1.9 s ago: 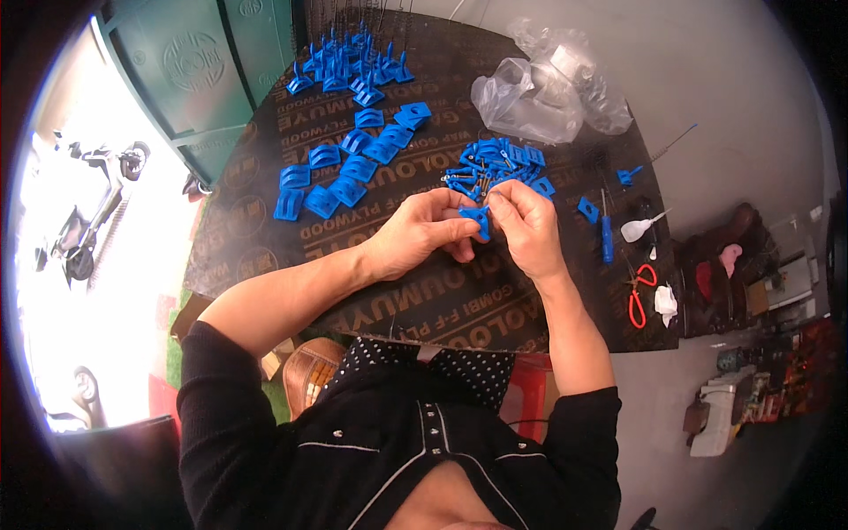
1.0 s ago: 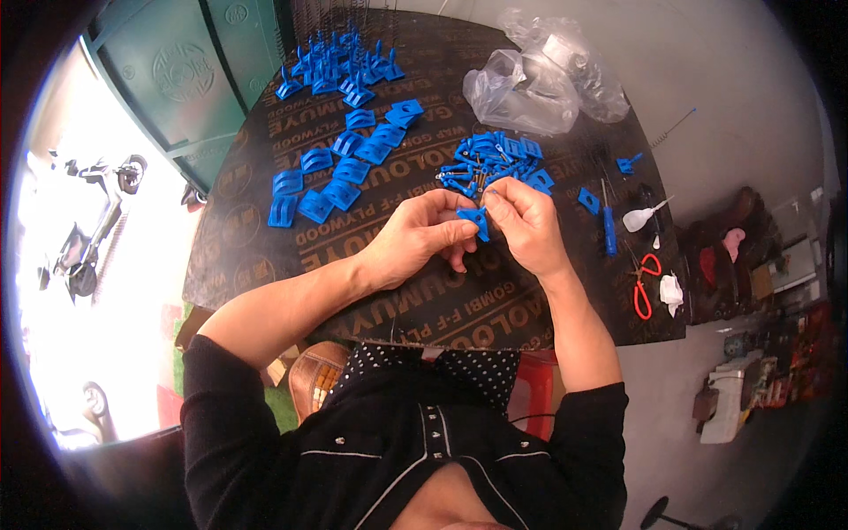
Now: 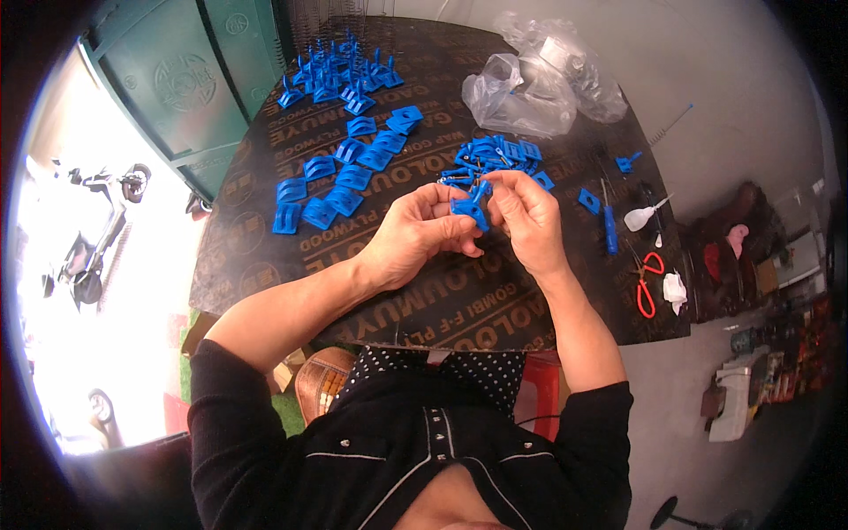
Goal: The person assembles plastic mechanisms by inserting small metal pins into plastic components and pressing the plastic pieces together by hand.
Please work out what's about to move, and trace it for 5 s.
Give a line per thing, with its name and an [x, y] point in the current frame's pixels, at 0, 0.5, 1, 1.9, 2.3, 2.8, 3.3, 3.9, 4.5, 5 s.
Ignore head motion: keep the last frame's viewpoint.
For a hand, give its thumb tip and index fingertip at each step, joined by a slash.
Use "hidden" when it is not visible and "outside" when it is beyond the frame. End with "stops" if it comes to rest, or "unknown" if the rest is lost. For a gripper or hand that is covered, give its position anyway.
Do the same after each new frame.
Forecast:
blue plastic mechanism with stem: [470, 209] [458, 188] [465, 186] [456, 204] [463, 189] [468, 204] [475, 224] [477, 221] [479, 223] [445, 174]
small metal pin: hidden hidden hidden hidden hidden [482, 196] [485, 199] [485, 203] [486, 204] [506, 174]
left hand: [469, 223]/[471, 204] [459, 199]/[458, 180] [459, 201]/[463, 180] [435, 188]/[463, 208] [448, 196]/[462, 184] [459, 210]/[467, 199] [465, 224]/[475, 215] [465, 220]/[476, 215] [467, 222]/[478, 216] [436, 179]/[443, 162]
right hand: [497, 187]/[484, 184] [477, 203]/[468, 195] [484, 199]/[477, 199] [469, 220]/[473, 200] [480, 204]/[471, 196] [497, 186]/[478, 189] [488, 196]/[475, 192] [490, 197]/[482, 200] [489, 199]/[481, 200] [513, 173]/[504, 176]

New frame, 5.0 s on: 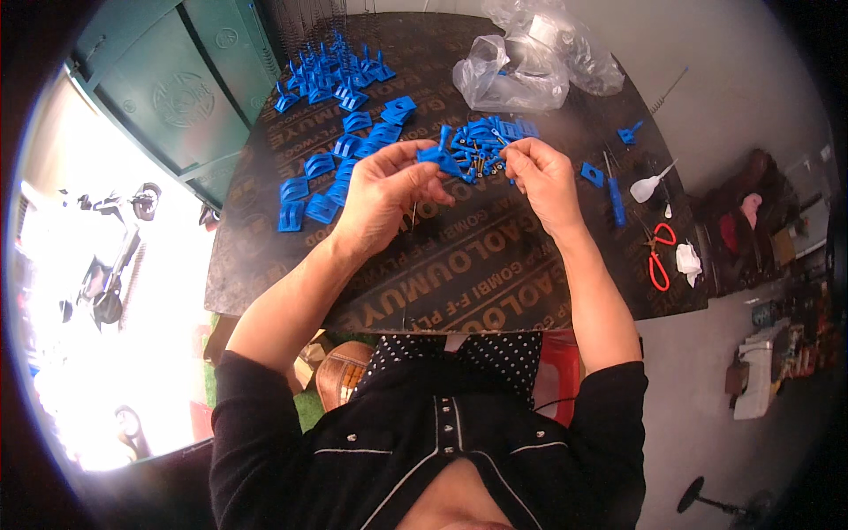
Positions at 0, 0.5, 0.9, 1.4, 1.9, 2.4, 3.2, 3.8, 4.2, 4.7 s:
blue plastic mechanism with stem: [439, 159] [423, 138] [425, 139] [425, 138] [432, 148] [427, 165] [419, 176] [422, 187] stops
small metal pin: hidden hidden hidden hidden hidden [469, 166] [454, 179] [448, 188] stops
left hand: [429, 164]/[437, 147] [411, 146]/[419, 126] [408, 143]/[424, 126] [409, 145]/[425, 130] [416, 150]/[433, 137] [401, 145]/[438, 145] [404, 153]/[433, 161] [409, 162]/[445, 172] stops
right hand: [508, 152]/[500, 156] [471, 159]/[470, 154] [470, 158]/[466, 157] [472, 152]/[472, 151] [481, 161]/[478, 156] [481, 161]/[480, 160] [465, 183]/[471, 181] [453, 196]/[471, 197] stops

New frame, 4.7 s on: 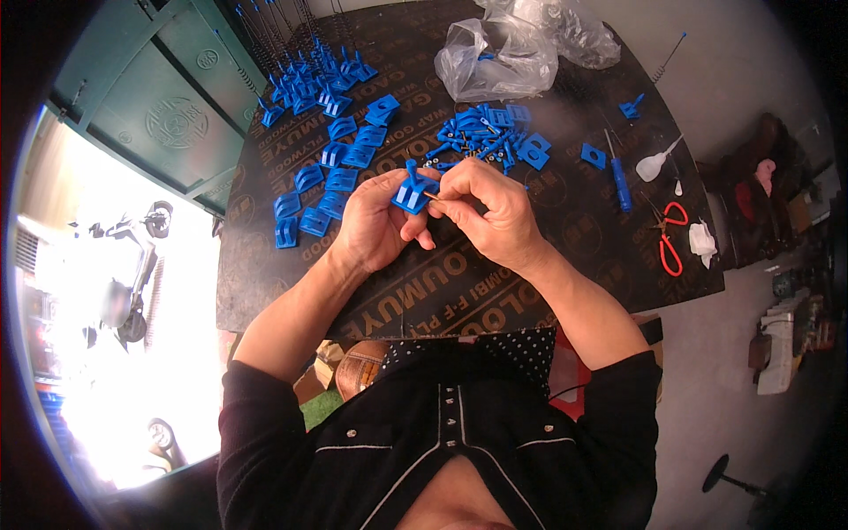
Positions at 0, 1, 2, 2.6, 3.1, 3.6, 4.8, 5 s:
blue plastic mechanism with stem: [413, 195] [420, 191] [426, 172] stops
small metal pin: [432, 196] [434, 190] [439, 178] stops
left hand: [397, 169]/[434, 177] [398, 168]/[410, 179] [425, 191]/[426, 166] [428, 194]/[419, 155] [426, 193]/[418, 156] [428, 191]/[431, 166] [430, 192]/[415, 171] [427, 188]/[409, 169]
right hand: [437, 203]/[454, 202] [437, 195]/[452, 196] [446, 181]/[455, 177] [448, 184]/[455, 182] [448, 186]/[456, 182] [443, 187]/[453, 177] [448, 186]/[456, 183] [445, 188]/[453, 185]

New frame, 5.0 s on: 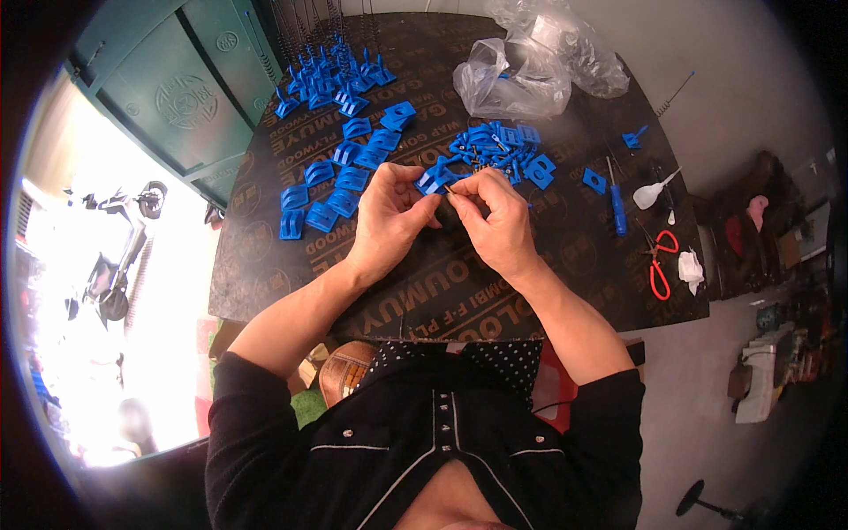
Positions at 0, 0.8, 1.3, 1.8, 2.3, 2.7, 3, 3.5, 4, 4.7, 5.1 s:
left hand: [437, 196]/[420, 176] [428, 184]/[421, 174] [425, 183]/[429, 175] [428, 187]/[429, 174] [440, 204]/[427, 179] [436, 202]/[421, 177] [424, 187]/[422, 161] [431, 195]/[436, 168] stops

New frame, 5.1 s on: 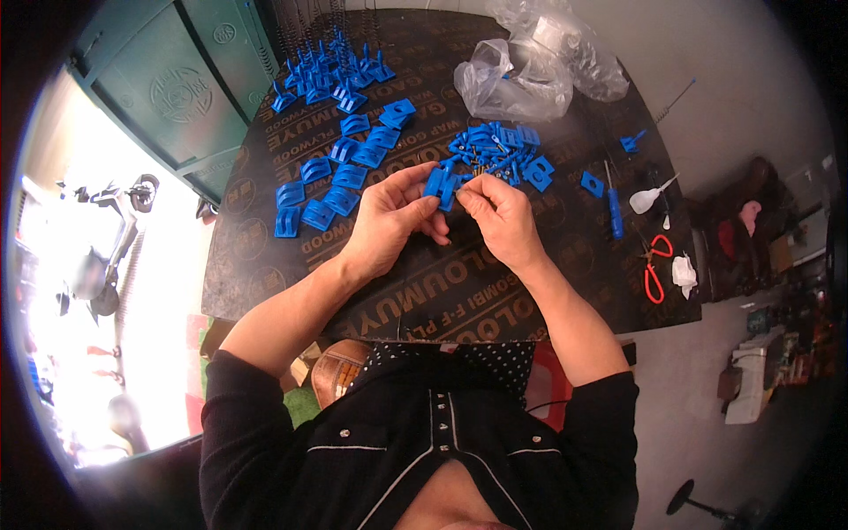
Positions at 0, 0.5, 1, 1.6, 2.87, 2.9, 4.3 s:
left hand: [434, 200]/[437, 169] [442, 205]/[444, 170] [429, 190]/[445, 190] [428, 192]/[438, 183] stops
right hand: [462, 193]/[464, 200] [459, 199]/[452, 185] [469, 191]/[453, 181] [459, 201]/[454, 181] [453, 211]/[455, 188] [453, 211]/[455, 188] [451, 204]/[455, 187]

